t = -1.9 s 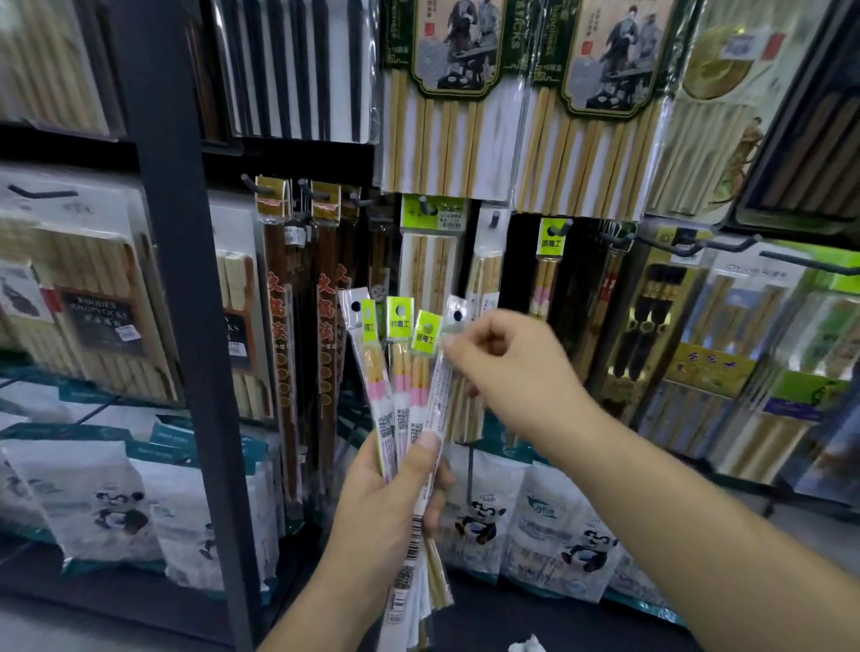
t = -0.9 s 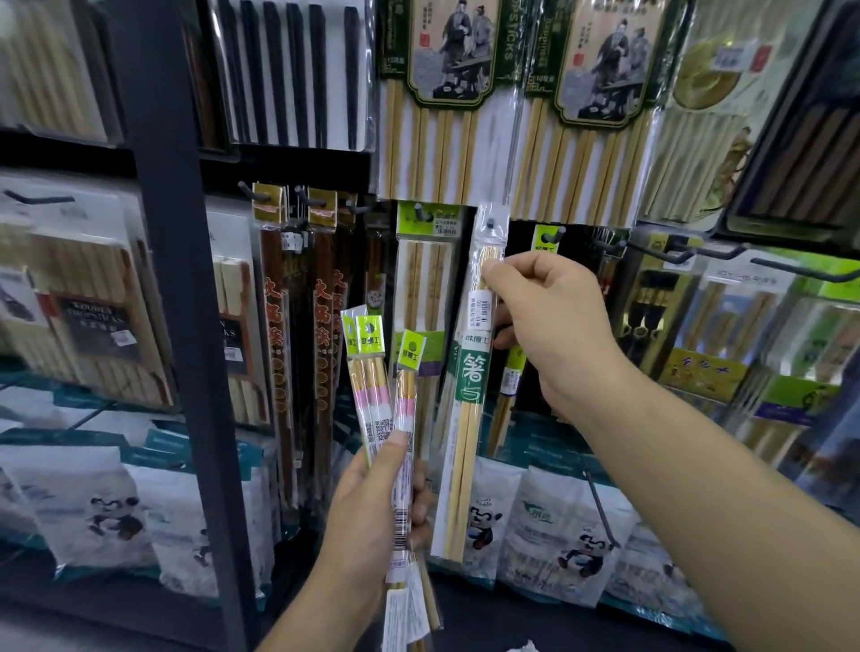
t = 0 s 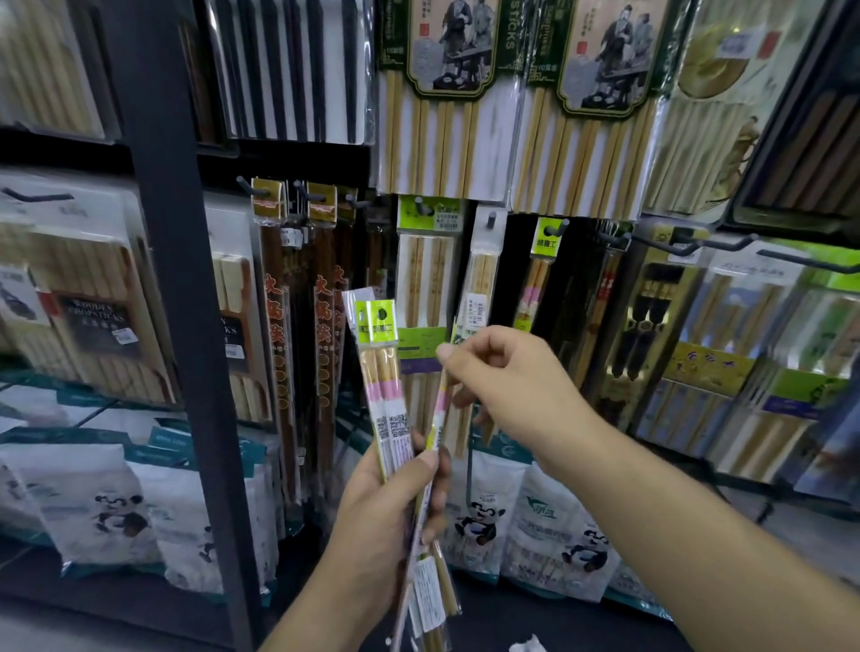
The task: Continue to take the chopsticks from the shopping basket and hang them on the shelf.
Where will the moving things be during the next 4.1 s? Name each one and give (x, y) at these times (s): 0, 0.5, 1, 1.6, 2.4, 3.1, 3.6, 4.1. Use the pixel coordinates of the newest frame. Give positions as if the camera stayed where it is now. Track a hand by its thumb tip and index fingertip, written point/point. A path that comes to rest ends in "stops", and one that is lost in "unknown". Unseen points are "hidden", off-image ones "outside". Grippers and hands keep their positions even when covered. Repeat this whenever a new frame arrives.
bunch of chopstick packs: (399, 464) (418, 471) (424, 473) (427, 471) (414, 466) (418, 469) (420, 468) (402, 476)
green-topped chopstick pack: (429, 470) (505, 429) (552, 393) (522, 345) (522, 345) (522, 345) hidden hidden
green-topped chopstick pack: hidden (422, 475) (431, 479) (437, 478) (531, 384) (535, 346) (536, 311) (536, 311)
white-topped chopstick pack: hidden hidden hidden hidden (426, 459) (436, 459) (451, 445) (479, 372)
left hand: (444, 459)/(431, 448) (433, 443)/(460, 462) (433, 442)/(456, 449) (444, 437)/(456, 455) (432, 447)/(452, 453) (437, 454)/(469, 442) (451, 452)/(470, 458) (417, 441)/(450, 441)
right hand: (441, 348)/(457, 369) (516, 310)/(515, 301) (569, 245)/(557, 262) (545, 289)/(547, 306) (567, 242)/(552, 274) (568, 251)/(561, 302) (464, 325)/(458, 349) (500, 229)/(505, 279)

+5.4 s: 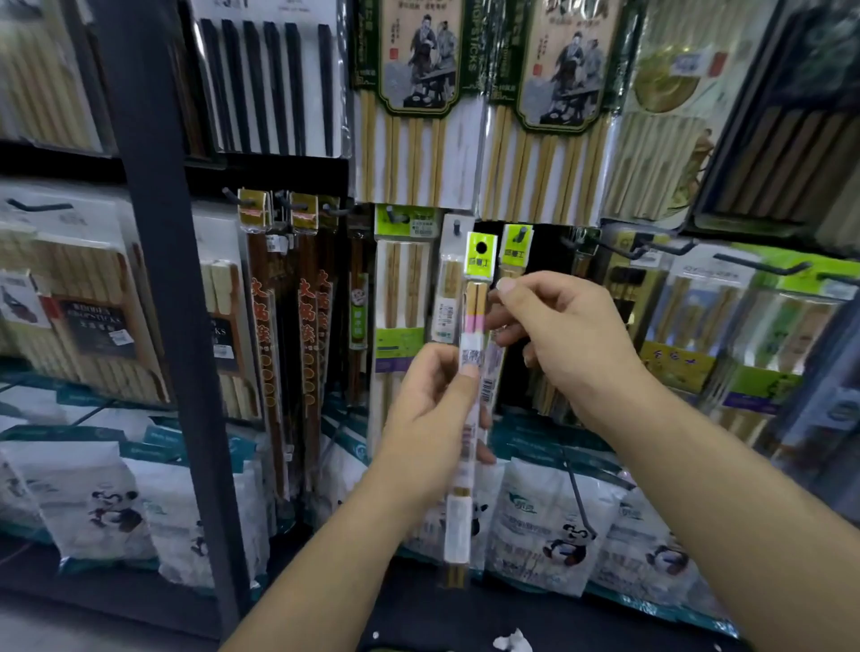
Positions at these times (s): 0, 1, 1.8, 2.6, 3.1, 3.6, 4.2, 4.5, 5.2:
bunch of chopstick packs: (468, 403) (518, 342) (515, 326) (459, 331) stops
left hand: (473, 366)/(483, 377) (501, 336)/(503, 330) (507, 265)/(504, 270) outside outside outside outside outside outside
right hand: (505, 277)/(491, 303) (510, 291)/(509, 302) (489, 370)/(503, 300) outside outside outside outside outside outside

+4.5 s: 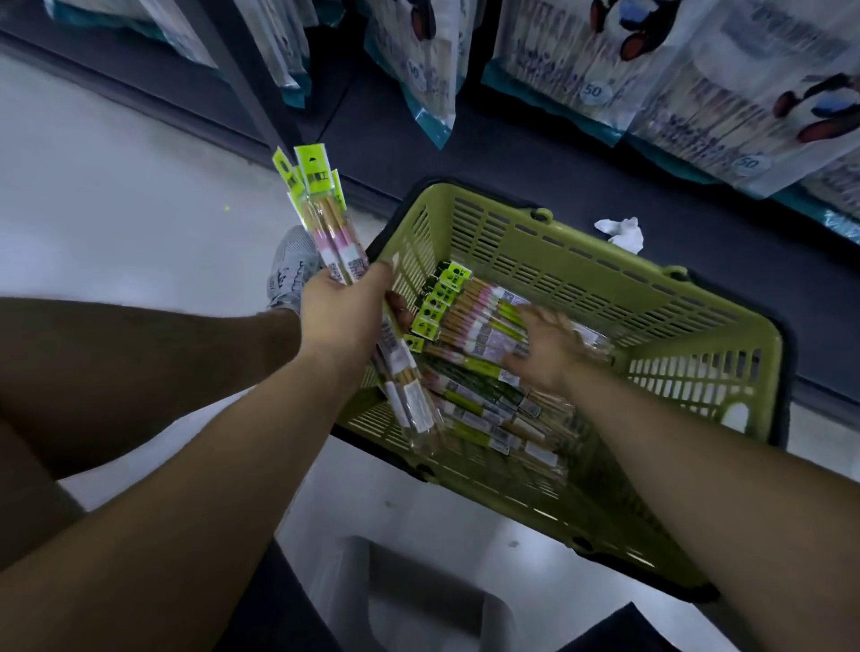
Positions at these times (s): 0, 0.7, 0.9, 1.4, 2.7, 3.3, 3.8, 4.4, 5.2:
bunch of green-topped chopstick packs: (365, 298) (380, 296) (397, 306) (510, 329) hidden hidden hidden hidden hidden
left hand: (389, 263)/(375, 278) (406, 254)/(385, 270) (427, 253)/(405, 272) (544, 207)/(533, 227) unknown
right hand: (497, 356)/(520, 305) (498, 343)/(505, 333) (497, 320)/(506, 320) (508, 299)/(539, 291) unknown

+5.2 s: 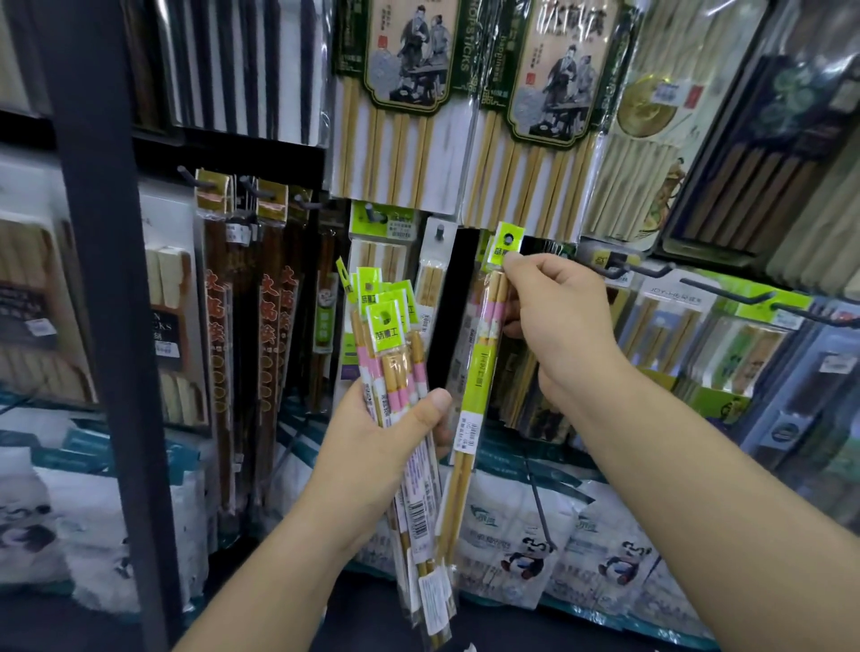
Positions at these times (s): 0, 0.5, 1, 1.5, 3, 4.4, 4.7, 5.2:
bunch of green-topped chopstick packs: (407, 450) (400, 459) (402, 470) (395, 462) (390, 464) (385, 454) (373, 455) (370, 452)
green-topped chopstick pack: (477, 390) (459, 364) (459, 364) (459, 364) hidden hidden hidden hidden
green-topped chopstick pack: hidden hidden (481, 415) (483, 393) hidden hidden hidden hidden
green-topped chopstick pack: hidden hidden hidden hidden (471, 390) (482, 302) (482, 302) hidden
green-topped chopstick pack: hidden hidden hidden hidden hidden (418, 461) (485, 391) (474, 397)
left hand: (441, 395)/(433, 396) (432, 403)/(427, 398) (431, 411)/(432, 411) (425, 408)/(420, 405) (422, 408)/(419, 414) (419, 380)/(434, 383) (404, 382)/(403, 412) (399, 381)/(400, 405)
right hand: (511, 258)/(496, 285) (471, 312)/(479, 330) (494, 292)/(477, 315) (508, 267)/(500, 310) (510, 254)/(505, 281) (440, 341)/(444, 347) (512, 258)/(503, 275) (509, 263)/(502, 288)

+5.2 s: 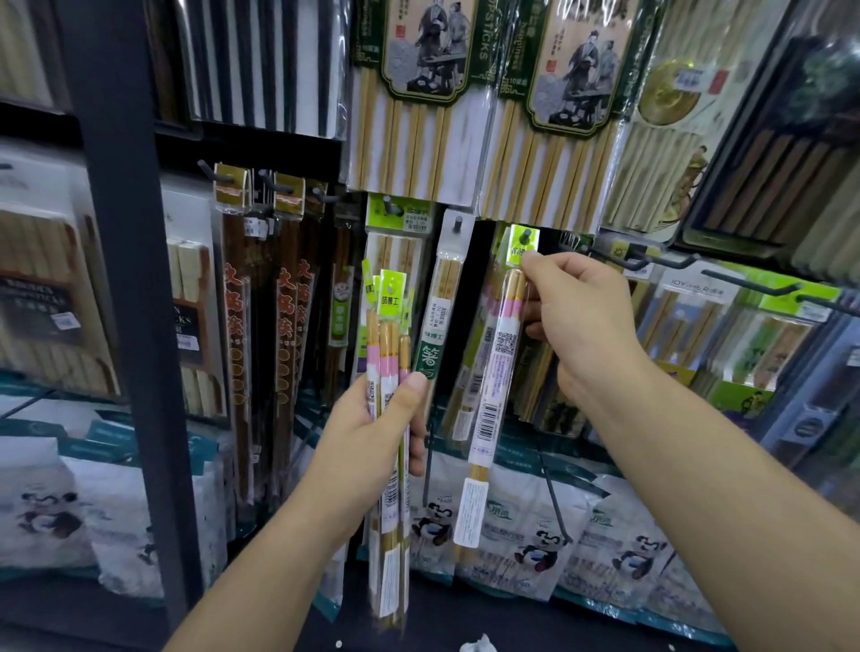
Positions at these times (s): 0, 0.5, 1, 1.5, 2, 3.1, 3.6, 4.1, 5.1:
bunch of green-topped chopstick packs: (388, 444) (408, 451) (406, 457) (404, 459) (385, 448) (414, 460) (400, 454) (384, 452) (403, 444)
green-topped chopstick pack: (493, 390) (500, 297) (500, 297) (500, 297) hidden hidden hidden hidden hidden
green-topped chopstick pack: hidden (425, 465) (430, 468) (435, 477) (488, 393) (501, 301) hidden hidden hidden
green-topped chopstick pack: hidden hidden hidden hidden hidden (424, 460) (460, 428) (502, 393) (500, 293)
left hand: (418, 374)/(418, 398) (441, 385)/(445, 391) (451, 394)/(451, 389) (453, 399)/(451, 386) (417, 375)/(419, 389) (448, 399)/(458, 368) (421, 382)/(434, 382) (406, 380)/(418, 385) (436, 387)/(435, 383)
right hand: (527, 255)/(521, 280) (449, 330)/(451, 341) (434, 351)/(441, 334) (434, 353)/(443, 351) (526, 251)/(505, 277) (429, 361)/(447, 354) (482, 324)/(476, 330) (529, 251)/(507, 271) (417, 348)/(447, 343)

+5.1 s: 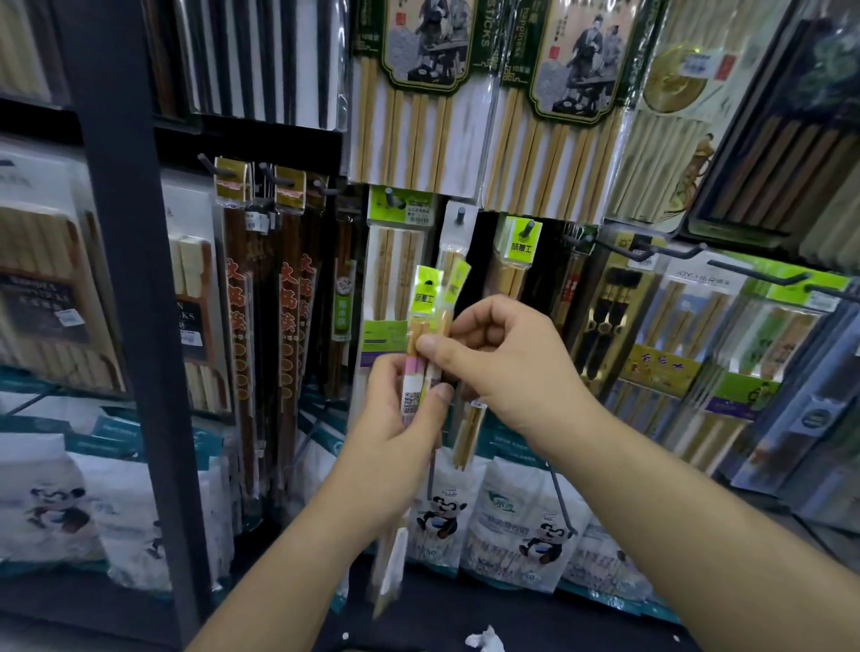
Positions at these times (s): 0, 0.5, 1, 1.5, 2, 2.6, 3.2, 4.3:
bunch of green-topped chopstick packs: (407, 437) (392, 455) (391, 451) (390, 454) (397, 449) (416, 463) (402, 445) (408, 453)
green-topped chopstick pack: (423, 423) (479, 395) (493, 384) (494, 394) (506, 386) (509, 280) hidden hidden
green-topped chopstick pack: hidden hidden hidden hidden hidden (428, 430) (482, 374) (493, 338)
left hand: (440, 380)/(439, 376) (408, 375)/(415, 390) (405, 380)/(414, 390) (410, 381)/(418, 391) (409, 367)/(421, 372) (431, 367)/(439, 388) (400, 363)/(411, 361) (425, 374)/(428, 368)
right hand: (420, 341)/(451, 336) (507, 276)/(492, 299) (520, 268)/(507, 278) (534, 241)/(522, 279) (530, 250)/(530, 304) (451, 316)/(469, 329) (533, 236)/(512, 271) (526, 267)/(532, 301)

